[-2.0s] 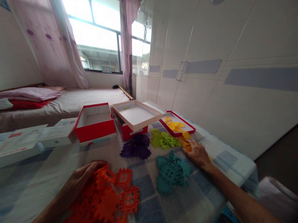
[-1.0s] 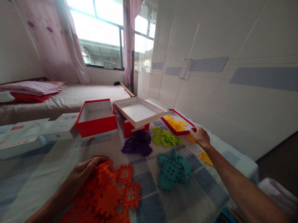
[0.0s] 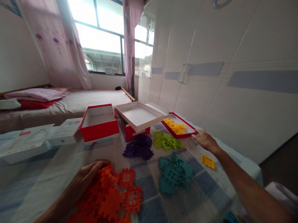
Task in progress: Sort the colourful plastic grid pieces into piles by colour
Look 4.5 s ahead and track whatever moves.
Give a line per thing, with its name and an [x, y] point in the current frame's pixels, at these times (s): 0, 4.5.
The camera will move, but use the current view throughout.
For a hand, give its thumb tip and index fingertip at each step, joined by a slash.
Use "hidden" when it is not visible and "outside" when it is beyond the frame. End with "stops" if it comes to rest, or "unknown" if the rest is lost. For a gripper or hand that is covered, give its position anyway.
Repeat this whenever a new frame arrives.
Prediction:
beige box lid: [140, 115] [181, 121]
right hand: [193, 135]/[194, 132] [195, 125]/[197, 124]

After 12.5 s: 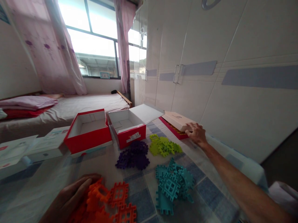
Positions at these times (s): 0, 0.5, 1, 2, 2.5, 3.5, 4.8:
right hand: [186, 130]/[186, 124] [185, 129]/[182, 123] [190, 128]/[185, 120] [185, 135]/[183, 132] [184, 139]/[184, 132] [193, 127]/[196, 127] unknown

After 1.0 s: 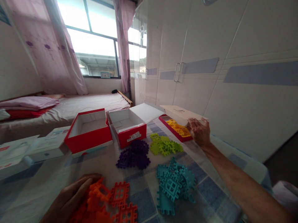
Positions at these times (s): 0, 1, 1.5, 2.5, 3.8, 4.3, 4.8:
beige box lid: [183, 115] [184, 121] [184, 123] [185, 122] hidden hidden [183, 121]
right hand: [192, 127]/[187, 119] [186, 135]/[185, 132] [185, 138]/[186, 132] [195, 126]/[198, 126] unknown

